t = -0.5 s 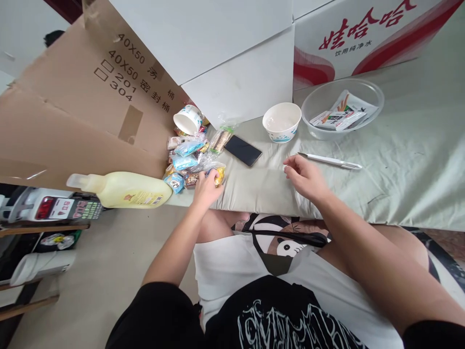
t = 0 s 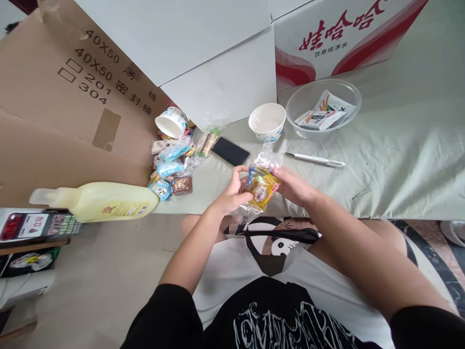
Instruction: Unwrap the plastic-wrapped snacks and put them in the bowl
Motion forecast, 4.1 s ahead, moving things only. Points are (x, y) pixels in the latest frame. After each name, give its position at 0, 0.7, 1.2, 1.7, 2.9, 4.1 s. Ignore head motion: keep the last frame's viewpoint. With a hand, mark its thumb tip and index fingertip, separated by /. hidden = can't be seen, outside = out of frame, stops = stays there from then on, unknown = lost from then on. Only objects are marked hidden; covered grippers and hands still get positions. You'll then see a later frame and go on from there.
yellow and blue snack packets: (261, 186) (273, 165) (258, 178) (266, 181) (249, 175) (242, 162)
clear plastic wrap: (259, 182) (284, 160) (256, 172) (268, 177) (249, 175) (243, 161)
white utility knife: (316, 159) (316, 159) (316, 159) (316, 159) (316, 159) (257, 170)
left hand: (254, 197)/(248, 174) (253, 174)/(241, 159) (253, 162)/(257, 161) (258, 170)/(264, 171) (253, 178)/(242, 166) (243, 170)/(235, 162)
right hand: (268, 168)/(258, 172) (286, 152)/(279, 158) (259, 198)/(252, 201) (259, 178)/(262, 183) (278, 166)/(275, 161) (254, 169)/(260, 185)

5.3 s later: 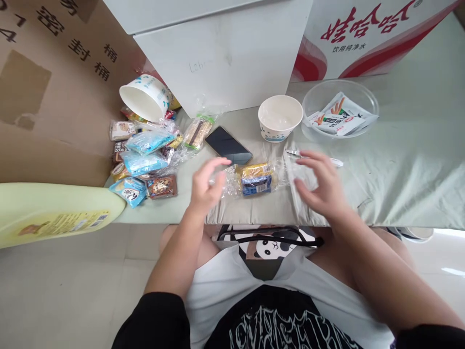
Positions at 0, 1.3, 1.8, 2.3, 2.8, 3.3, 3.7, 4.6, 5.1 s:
yellow and blue snack packets: (255, 179) (268, 180) (313, 144) (376, 94) (334, 106) stops
clear plastic wrap: (251, 179) (257, 186) (257, 201) (264, 193) (256, 213) (277, 198) (257, 181) (260, 190) (272, 222)
left hand: (229, 175)/(230, 164) (247, 182)/(243, 188) (222, 169)/(222, 175) (223, 166)/(220, 176) (232, 172)/(233, 184) (250, 187)/(254, 178) (215, 156)/(205, 147) (210, 173)/(209, 176) (231, 171)/(221, 187)
right hand: (297, 178)/(290, 163) (262, 198)/(272, 170) unknown

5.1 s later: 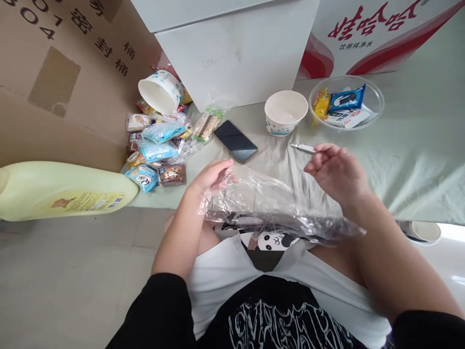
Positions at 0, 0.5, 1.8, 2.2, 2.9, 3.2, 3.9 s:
clear plastic wrap: (272, 207) (260, 175) (267, 187) (270, 175) (266, 173) (292, 174) (295, 107)
left hand: (236, 160)/(226, 174) (225, 144)/(256, 150) (252, 165)/(248, 169) (259, 176)/(262, 173) (242, 172)/(243, 171) (296, 187)/(289, 168) (280, 116)/(284, 112)
right hand: (336, 152)/(312, 156) (269, 181)/(274, 188) (286, 176)/(280, 175) (279, 175)/(280, 177) (284, 179)/(284, 166) (288, 189)/(296, 191) (310, 148)/(308, 151)

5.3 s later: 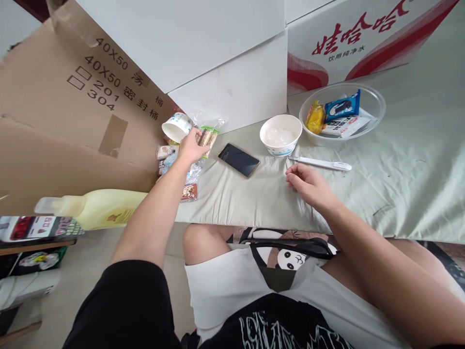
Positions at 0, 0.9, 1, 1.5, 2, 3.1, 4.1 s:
green-edged cracker packet: (206, 140) (283, 180) (284, 180) (287, 174) (274, 187) (261, 186) (270, 191)
clear plastic wrap: (209, 130) (276, 181) (278, 182) (280, 176) (274, 187) (262, 192) (272, 186)
left hand: (207, 149)/(202, 137) (265, 174)/(263, 180) (274, 177)/(268, 183) (282, 177)/(280, 177) (281, 176)/(270, 164) (259, 167)/(256, 164) (272, 184)/(267, 172)
right hand: (286, 177)/(286, 178) (290, 176)/(287, 166) (290, 176)/(288, 164) (291, 173)/(293, 158) (282, 183)/(277, 169) (274, 207)/(265, 180) (290, 178)/(282, 175)

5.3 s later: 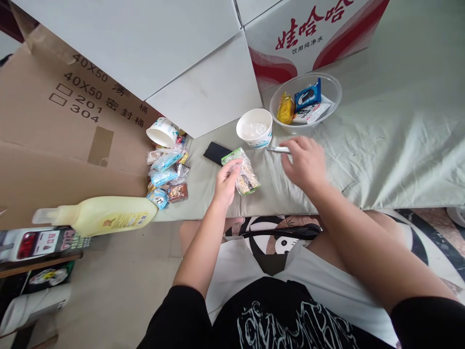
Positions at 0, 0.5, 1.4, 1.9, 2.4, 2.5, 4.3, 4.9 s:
white utility knife: (285, 149) (287, 158) (276, 182) (264, 193) (303, 172) (298, 170) (283, 155) (283, 155)
green-edged cracker packet: (243, 172) (252, 162) (258, 171) (252, 163) (244, 162) (245, 162) (254, 180) (254, 182)
clear plastic wrap: (243, 172) (250, 162) (255, 172) (250, 163) (244, 162) (244, 162) (242, 184) (238, 174)
left hand: (241, 166)/(237, 160) (248, 160)/(244, 154) (251, 161)/(253, 157) (242, 157)/(247, 158) (229, 152)/(238, 152) (230, 153)/(238, 153) (246, 177)/(239, 179) (237, 154)/(233, 159)
right hand: (281, 157)/(275, 150) (289, 164)/(289, 169) (262, 180)/(263, 170) (251, 187)/(251, 176) (290, 169)/(283, 160) (297, 166)/(285, 157) (267, 185)/(267, 189) (270, 179)/(262, 178)

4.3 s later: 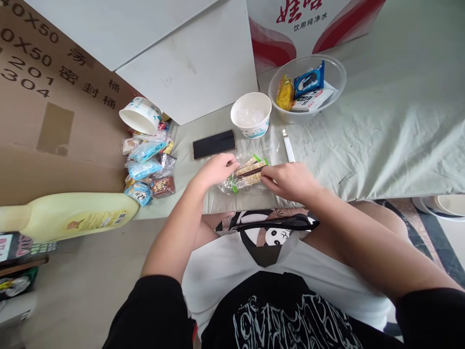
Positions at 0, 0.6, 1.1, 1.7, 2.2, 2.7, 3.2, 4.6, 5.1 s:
green-edged cracker packet: (249, 173) (250, 175) (316, 74) (303, 85) stops
clear plastic wrap: (238, 176) (234, 166) (242, 175) (237, 185) (243, 179) (237, 180) (235, 181) (259, 190) (257, 165)
left hand: (242, 169)/(235, 171) (232, 144)/(227, 149) (227, 149)/(226, 156) (207, 163)/(203, 179) (190, 163)/(214, 168) (196, 170)/(197, 172) (208, 187)/(207, 182) (218, 123)/(240, 133) (241, 168)/(247, 157)
right hand: (265, 178)/(265, 182) (268, 172)/(259, 170) (318, 95)/(339, 65) (260, 179)/(254, 164) (269, 160)/(264, 149) (274, 145)/(280, 141) (271, 161)/(271, 141) (258, 182)/(263, 185) (272, 154)/(267, 149)

